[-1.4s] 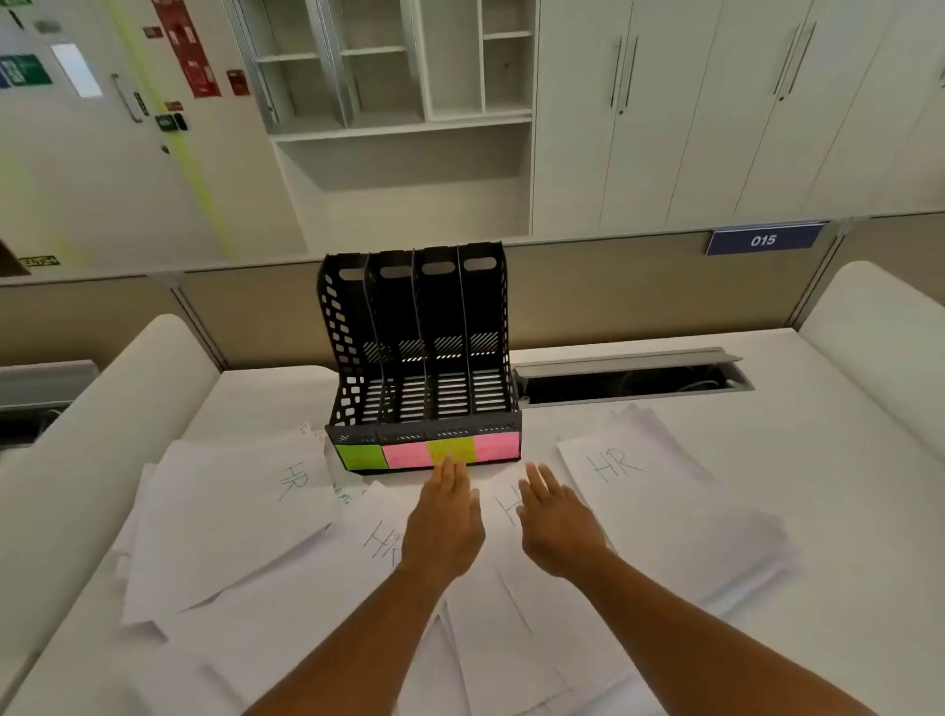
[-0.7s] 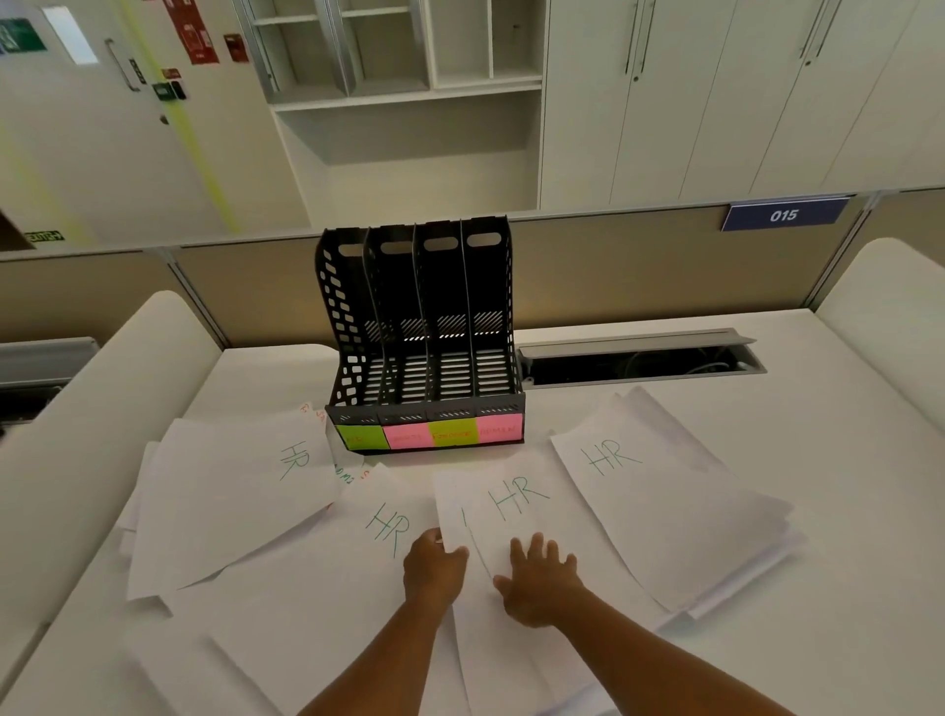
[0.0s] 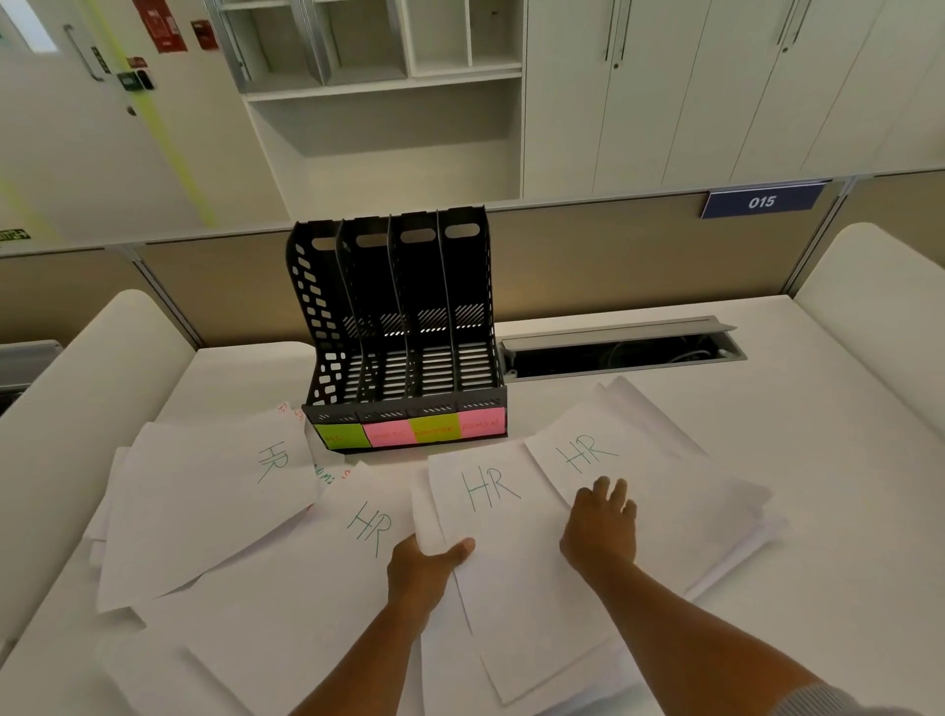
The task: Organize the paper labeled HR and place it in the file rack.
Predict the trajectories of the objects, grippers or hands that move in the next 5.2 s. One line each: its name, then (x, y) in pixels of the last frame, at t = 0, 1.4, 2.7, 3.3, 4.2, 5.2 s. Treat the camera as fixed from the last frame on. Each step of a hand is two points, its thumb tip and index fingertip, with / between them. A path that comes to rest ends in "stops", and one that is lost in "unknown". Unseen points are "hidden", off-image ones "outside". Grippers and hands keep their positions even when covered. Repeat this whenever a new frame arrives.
white papers labeled HR: (509, 568) (483, 572) (444, 561) (440, 562) (415, 560) (413, 558)
left hand: (471, 540)/(444, 540) (447, 523)/(446, 531) (353, 556)/(304, 530) (340, 552)/(296, 546) (317, 517)/(301, 502) (381, 505)/(381, 491)
right hand: (577, 527)/(589, 494) (455, 517)/(462, 530) (495, 537)/(497, 519) (495, 538)/(495, 526) (445, 528)/(462, 514) (465, 530)/(470, 515)

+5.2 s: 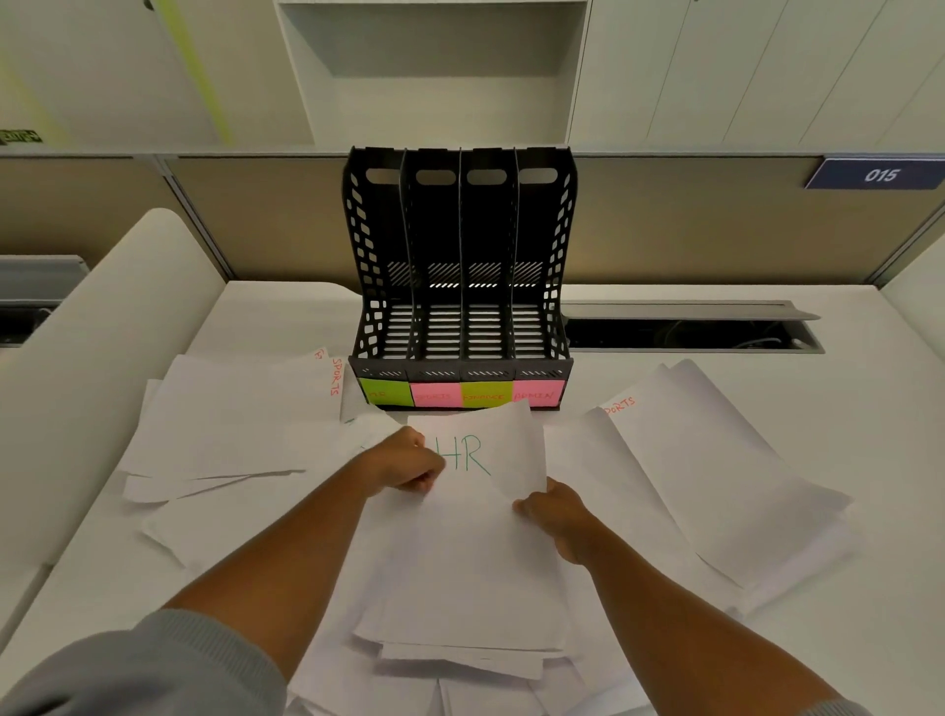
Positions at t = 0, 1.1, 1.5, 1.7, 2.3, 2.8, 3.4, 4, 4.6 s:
white papers labeled HR: (465, 531) (491, 474) (503, 393) (500, 361) (503, 388) (503, 397) (505, 400) (482, 380) (460, 386)
left hand: (432, 473)/(430, 456) (453, 443)/(439, 426) (478, 394)/(463, 389) (486, 369)/(447, 345) (482, 379)/(455, 365) (424, 322)/(442, 318) (411, 309)/(437, 342) (453, 389)/(424, 365) (426, 403)/(401, 387)
right hand: (516, 506)/(519, 489) (542, 468)/(543, 445) (552, 397)/(553, 370) (536, 372)/(551, 345) (546, 395)/(561, 378) (536, 420)/(550, 399) (542, 427)/(550, 411) (526, 408)/(537, 390) (514, 409)/(519, 409)

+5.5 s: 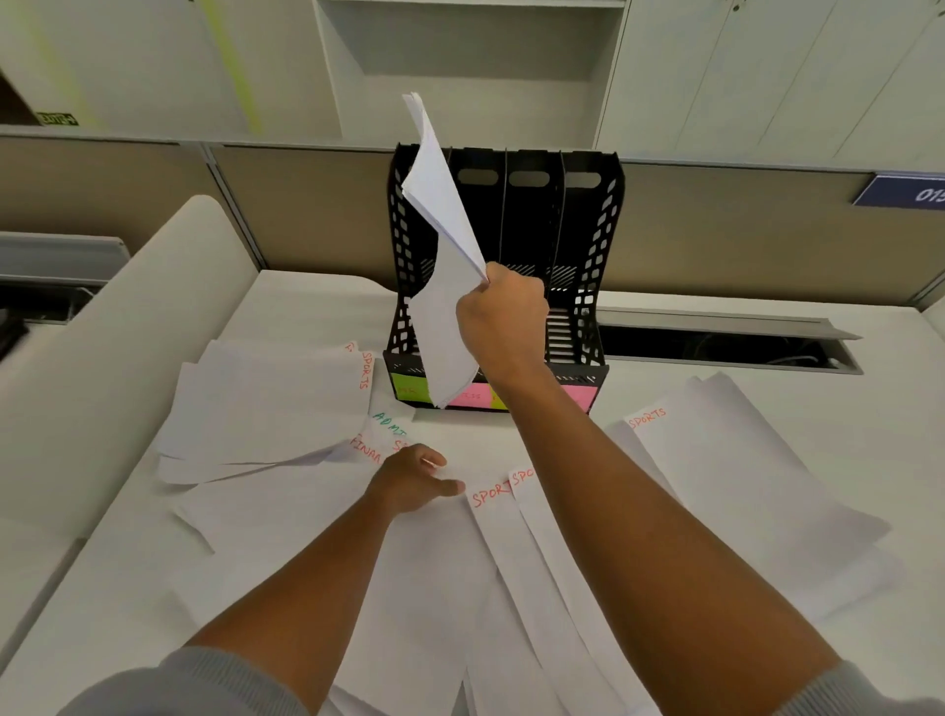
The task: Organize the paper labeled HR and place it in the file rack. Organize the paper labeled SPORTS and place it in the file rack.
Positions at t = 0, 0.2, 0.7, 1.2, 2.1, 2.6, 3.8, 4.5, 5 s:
white papers labeled HR: (446, 266) (435, 242) (403, 231) (405, 277) (405, 287) stops
white papers labeled SPORTS: (509, 590) (509, 590) (509, 590) (509, 590) (431, 569) (443, 574) (477, 574) (508, 573) (515, 575)
left hand: (466, 483)/(443, 466) (481, 503)/(458, 481) (469, 473)/(451, 473) (360, 430)/(353, 400) (395, 465)/(371, 463) (395, 477)/(373, 464) (421, 489)/(421, 482) (454, 490)/(452, 485) (503, 503)/(478, 483)
right hand: (487, 295)/(480, 306) (471, 282)/(466, 287) (425, 287)/(425, 285) (406, 318)/(420, 311) (468, 453)/(466, 454) (519, 488)/(502, 457) (534, 513)/(541, 517) (534, 495)/(575, 481) (513, 479)/(525, 472)

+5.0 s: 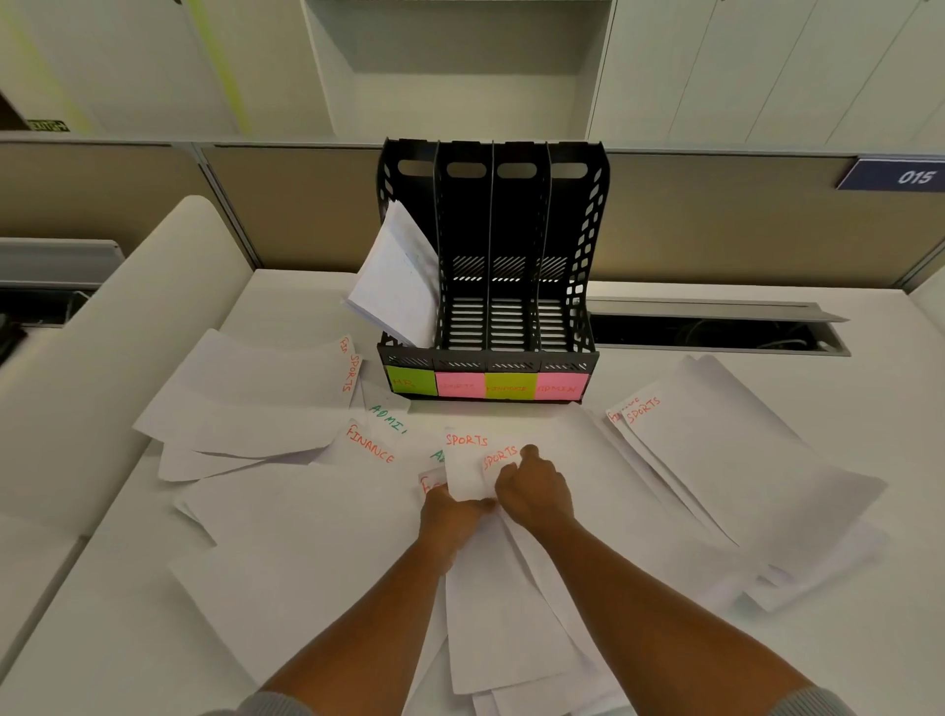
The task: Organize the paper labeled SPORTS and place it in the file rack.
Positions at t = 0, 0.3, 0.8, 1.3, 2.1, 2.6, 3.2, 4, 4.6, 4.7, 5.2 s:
white papers labeled SPORTS: (514, 561) (525, 537) (484, 497) (471, 491) (458, 498) (451, 501) (464, 507) (479, 480) (506, 377) (514, 341) (517, 386)
left hand: (499, 488)/(475, 470) (475, 493)/(464, 485) (412, 459)/(410, 447) (434, 469)/(432, 456) (327, 459)/(317, 414) (349, 431)/(344, 415) (469, 441)/(478, 450) (418, 413)/(416, 437) (485, 374)/(463, 360) (494, 358)/(462, 338) (496, 379)/(462, 370)
right hand: (508, 465)/(520, 458) (557, 451)/(589, 438) (556, 442)/(558, 453) (508, 441)/(537, 430) (503, 483)/(505, 475) (499, 484)/(499, 475) (495, 437)/(502, 458) (549, 461)/(547, 449) (554, 377)/(557, 360) (549, 360)/(560, 335) (554, 393)/(572, 382)

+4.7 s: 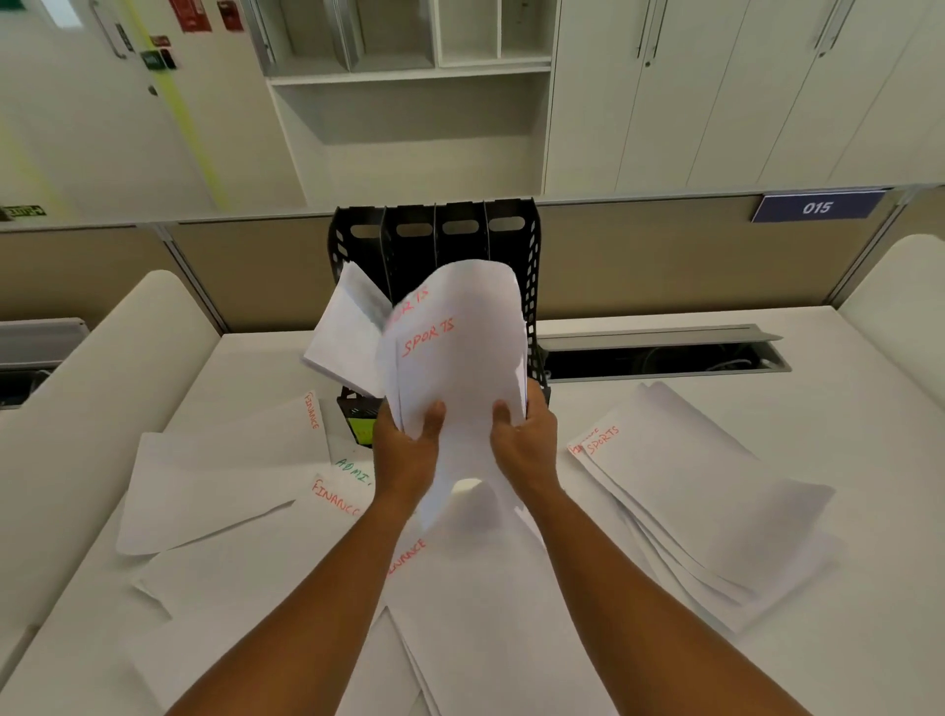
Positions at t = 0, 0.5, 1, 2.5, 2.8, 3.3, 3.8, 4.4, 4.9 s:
white papers labeled SPORTS: (458, 384) (465, 426) (478, 472) (525, 555) (531, 554) (528, 545) (512, 523) (497, 421) (498, 442)
left hand: (442, 402)/(413, 385) (447, 422)/(415, 415) (435, 431)/(419, 430) (492, 508)/(481, 507) (499, 490)/(502, 491) (490, 501)/(478, 493) (455, 478)/(453, 483) (483, 431)/(458, 416) (488, 435)/(448, 412)
right hand: (495, 399)/(505, 374) (504, 430)/(520, 418) (577, 443)/(572, 439) (574, 461)/(589, 475) (496, 481)/(489, 475) (513, 483)/(513, 479) (541, 482)/(564, 473) (526, 432)/(550, 430) (536, 451)/(552, 438)

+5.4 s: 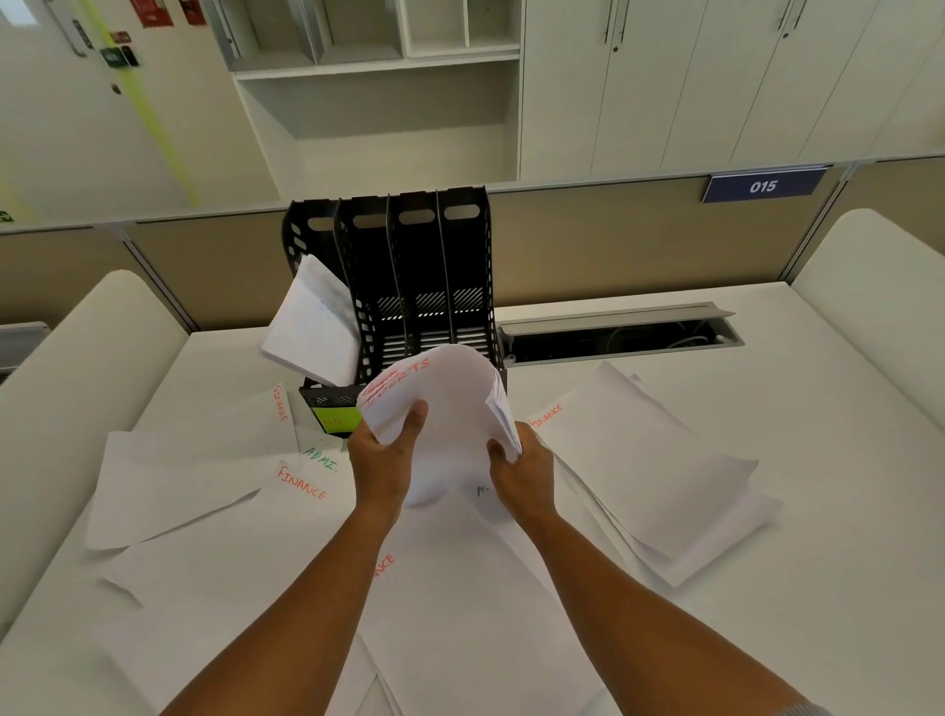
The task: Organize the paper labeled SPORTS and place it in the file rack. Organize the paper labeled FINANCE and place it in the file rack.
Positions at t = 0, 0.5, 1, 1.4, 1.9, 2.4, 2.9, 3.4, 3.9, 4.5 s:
white papers labeled SPORTS: (443, 421) (430, 409) (396, 314) (380, 269) (359, 274) (367, 316) stops
white papers labeled FINANCE: (472, 620) (472, 620) (472, 620) (472, 620) (399, 550) (403, 553) (397, 567) (399, 565) (414, 544) (384, 542)
left hand: (420, 404)/(395, 392) (392, 403)/(372, 395) (380, 442)/(337, 422) (415, 526)/(405, 495) (411, 528)/(411, 508) (409, 516)/(408, 510) (397, 500)/(398, 502) (366, 474)/(347, 489) (275, 520)/(259, 509) (260, 520)/(255, 519)
right hand: (486, 437)/(498, 423) (474, 404)/(478, 405) (450, 318)/(441, 336) (404, 294)/(396, 303) (373, 311)/(365, 311) (378, 355)/(387, 346) (437, 403)/(452, 421) (456, 523)/(466, 510) (481, 499)/(484, 497) (473, 503)/(472, 506)

